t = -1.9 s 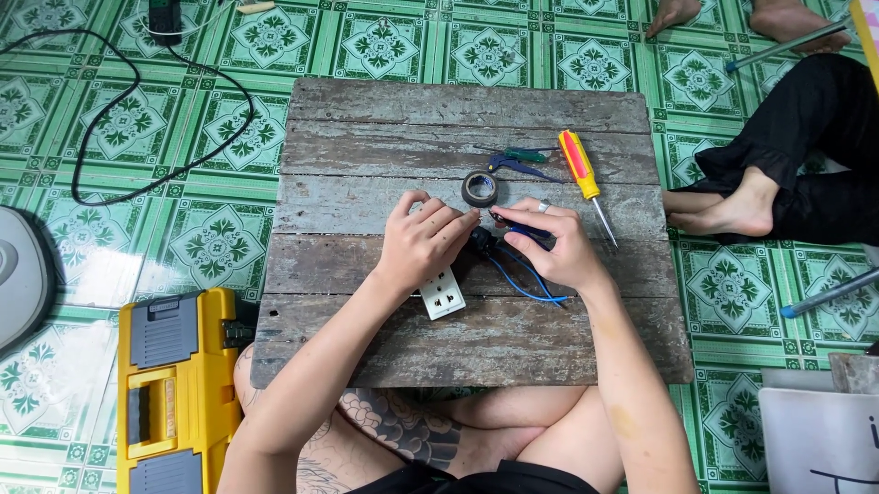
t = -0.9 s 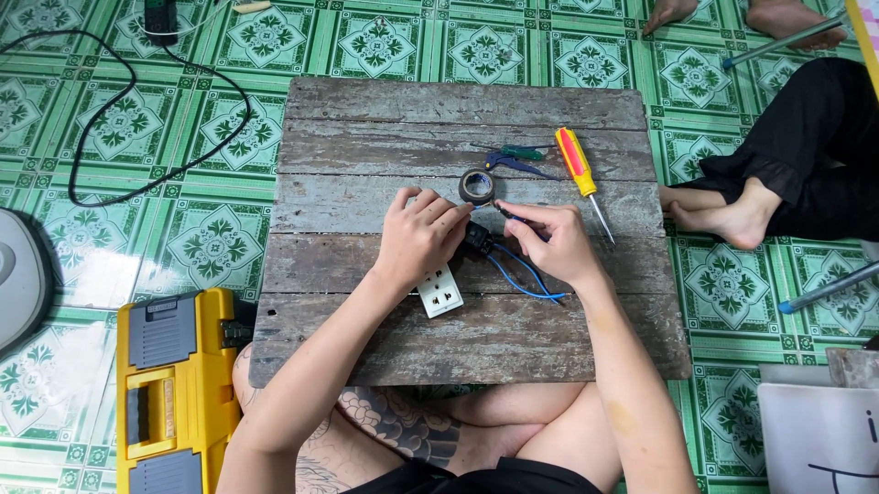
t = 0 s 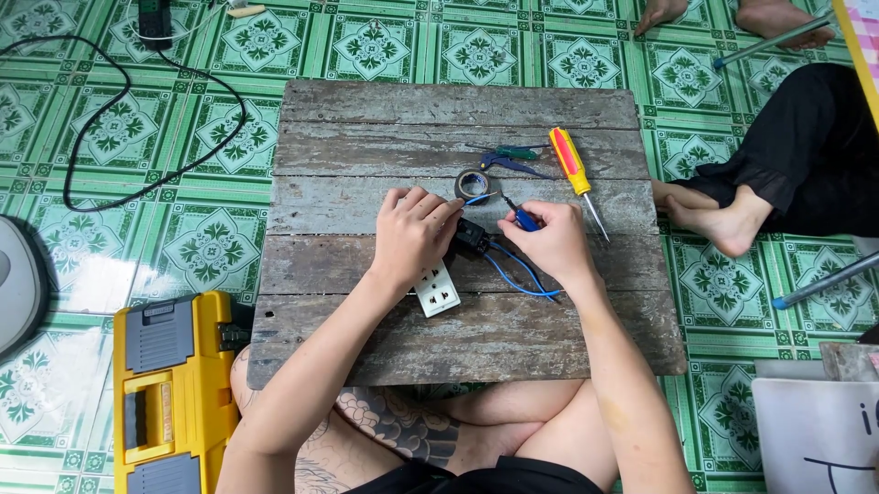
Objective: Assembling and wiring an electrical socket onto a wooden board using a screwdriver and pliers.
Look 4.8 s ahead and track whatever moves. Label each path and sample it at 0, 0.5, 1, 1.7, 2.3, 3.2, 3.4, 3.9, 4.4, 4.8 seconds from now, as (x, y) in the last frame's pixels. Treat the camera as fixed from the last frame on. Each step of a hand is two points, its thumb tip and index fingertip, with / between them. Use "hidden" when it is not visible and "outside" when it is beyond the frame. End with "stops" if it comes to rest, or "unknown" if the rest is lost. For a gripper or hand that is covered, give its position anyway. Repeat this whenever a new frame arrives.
blue-handled cutting pliers: (521, 215) (522, 215) (527, 216) (528, 210) (530, 207) (542, 205) (550, 200) (585, 171) (624, 178) (611, 171)
short loose blue wire: (467, 202) (469, 201) (461, 209) (469, 199) (471, 196) (456, 192) (439, 185) (410, 198) stops
left hand: (456, 206)/(460, 202) (456, 203)/(460, 201) (451, 195)/(451, 203) (460, 197)/(464, 198) (459, 195)/(464, 195) (442, 188)/(447, 192) (431, 185)/(431, 185) (585, 303)/(583, 276) (559, 298)/(576, 296) (539, 251)/(536, 251)
right hand: (507, 222)/(510, 222) (507, 223)/(517, 228) (515, 220)/(528, 216) (511, 208)/(508, 205) (513, 209)/(508, 196) (519, 209)/(529, 224) (531, 202)/(534, 190) (597, 169)/(587, 147) (659, 177)/(639, 150) (640, 170)/(615, 148)

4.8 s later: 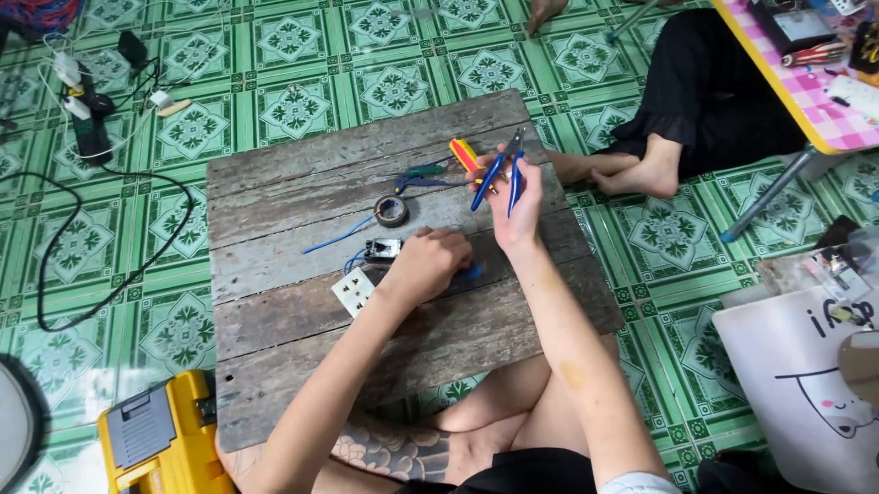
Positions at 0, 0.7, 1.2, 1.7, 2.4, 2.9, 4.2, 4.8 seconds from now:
blue-handled cutting pliers: (504, 167) (438, 207) (432, 201) (432, 202) (436, 201) (435, 202) (435, 203) (442, 210)
black circuit breaker with blue wires: (385, 250) (338, 250) stops
left hand: (463, 257)/(460, 257) (395, 186)/(398, 186) (392, 186)/(392, 185) (391, 187)/(391, 186) (390, 188)/(391, 187) (392, 189)/(393, 188) (391, 189)/(391, 188) (398, 192)/(396, 192)
right hand: (526, 159)/(501, 147) (433, 200)/(424, 207) (429, 203)/(417, 203) (429, 202)/(419, 200) (431, 203)/(420, 200) (430, 203)/(421, 198) (432, 204)/(420, 202) (429, 214)/(439, 223)

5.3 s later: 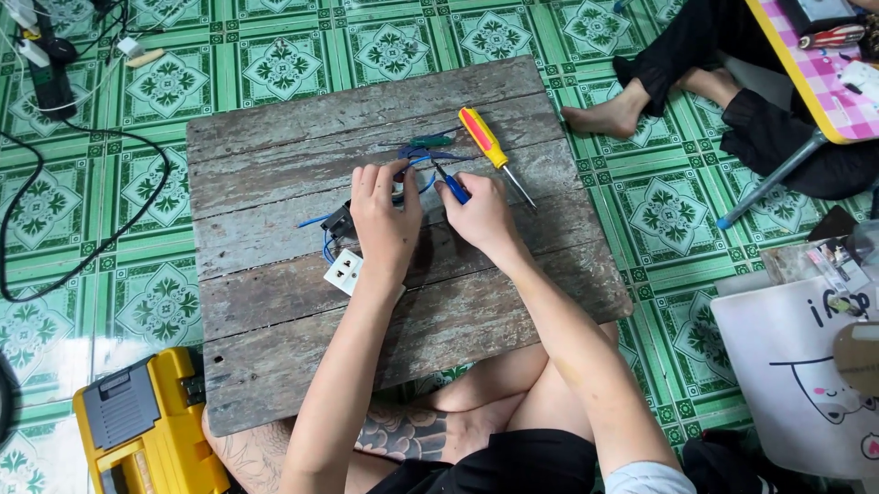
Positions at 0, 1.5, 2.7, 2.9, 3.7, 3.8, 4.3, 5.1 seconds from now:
blue-handled cutting pliers: (452, 185) (462, 174) (472, 163) (456, 177) (452, 187) stops
left hand: (408, 167)/(408, 162) (401, 168)/(395, 171) (431, 182)/(434, 174) (413, 171)/(419, 163) (396, 172)/(408, 167) (397, 172)/(408, 169) (396, 175)/(409, 170) (398, 181)/(412, 171)
right hand: (442, 183)/(453, 206) (456, 189)/(445, 184) (443, 169)/(448, 166) (437, 175)/(441, 183) stops

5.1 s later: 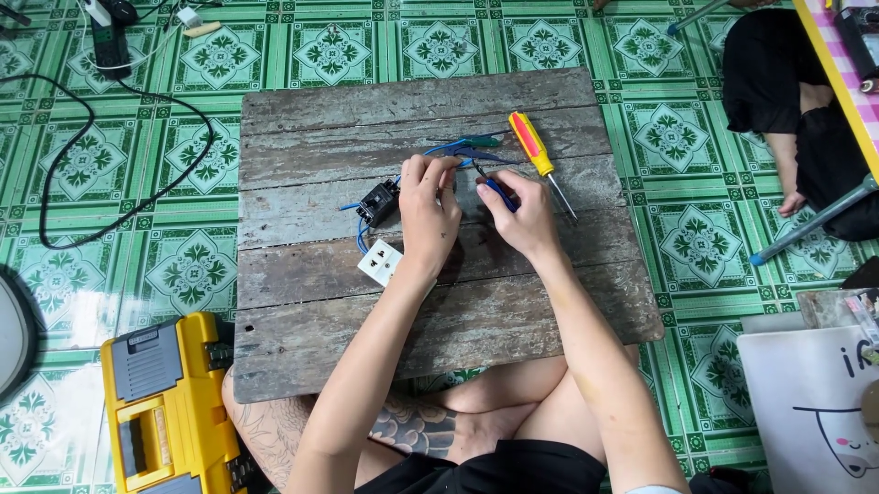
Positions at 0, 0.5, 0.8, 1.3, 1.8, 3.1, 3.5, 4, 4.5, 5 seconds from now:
blue-handled cutting pliers: (496, 188) (495, 187) (495, 188) (495, 187) (495, 185) (496, 185) (485, 188) (502, 179) (501, 175) (502, 170)
left hand: (446, 174)/(463, 166) (444, 175)/(462, 165) (445, 170)/(459, 164) (449, 172)/(462, 167) (446, 174)/(462, 167) (454, 165)/(461, 163) (456, 163)/(460, 161) (467, 171)/(468, 166) (477, 180)/(482, 173) (481, 181)/(481, 175)
right hand: (480, 187)/(480, 185) (478, 188)/(481, 179) (478, 188)/(480, 179) (478, 185)/(481, 177) (480, 185)/(480, 185) (483, 186)/(495, 205) (475, 192)/(481, 201) (488, 173)/(491, 179) (480, 171)/(482, 170) (482, 174)/(483, 166)

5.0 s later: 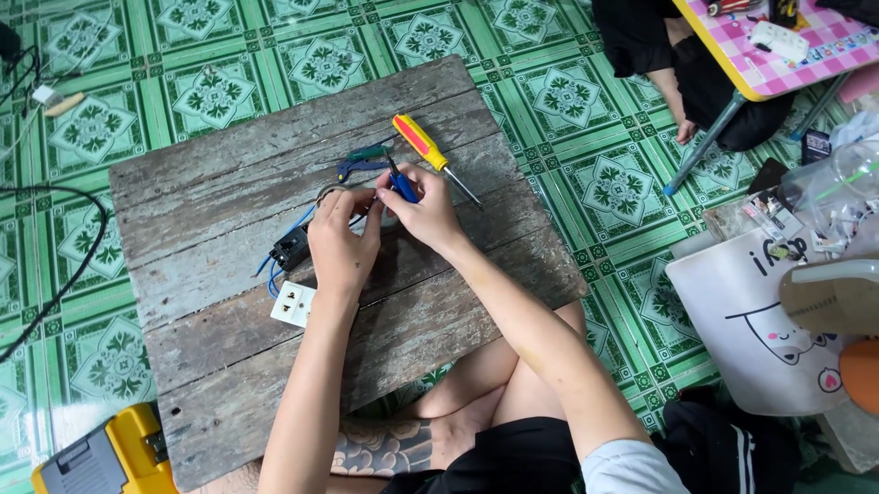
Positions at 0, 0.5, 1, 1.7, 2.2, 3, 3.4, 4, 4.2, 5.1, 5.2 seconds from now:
blue-handled cutting pliers: (400, 182) (432, 166) (418, 172) (433, 166) (441, 166) (424, 171) (437, 174) (446, 169) (444, 170) (430, 177) (429, 177)
black circuit breaker with blue wires: (291, 247) (352, 220) (359, 218) (363, 226) (354, 237) (372, 238) (363, 227) stops
white three-outlet socket: (301, 307) (301, 307) (301, 307) (301, 307) (335, 334) (273, 286) stops
left hand: (378, 200)/(375, 194) (384, 222)/(376, 199) (375, 225)/(361, 195) (382, 232)/(369, 202) (355, 301)/(328, 236) (375, 257)/(362, 214) (401, 243)/(399, 246) (401, 239)/(397, 243) (399, 251)/(397, 263) (390, 260)/(396, 255) (387, 257)/(396, 246)
right hand: (382, 191)/(380, 184) (418, 164)/(413, 157) (402, 168)/(410, 159) (414, 158)/(417, 150) (424, 160)/(428, 151) (404, 170)/(404, 150) (420, 169)/(420, 145) (429, 165)/(432, 147) (429, 167)/(430, 149) (420, 182)/(424, 147) (419, 182)/(424, 148)

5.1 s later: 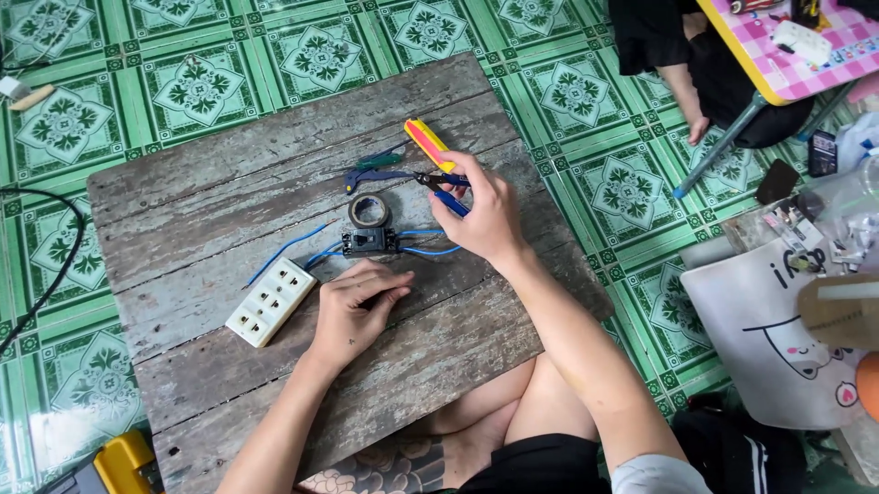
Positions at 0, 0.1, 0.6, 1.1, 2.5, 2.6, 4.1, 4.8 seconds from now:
blue-handled cutting pliers: (444, 191) (443, 191) (454, 239) (389, 264) (391, 276) (391, 276) (428, 222) (396, 282)
left hand: (403, 284)/(410, 279) (400, 280)/(410, 270) (378, 272)/(370, 268) (353, 269)/(341, 258) (339, 278)/(320, 278) (340, 278)/(319, 276) (350, 271)/(329, 258) (369, 293)/(355, 276)
right hand: (432, 195)/(437, 158) (431, 195)/(437, 160) (438, 249)/(446, 209) (376, 271)/(361, 247) (375, 285)/(358, 261) (374, 285)/(360, 262) (409, 223)/(411, 245) (379, 300)/(401, 302)

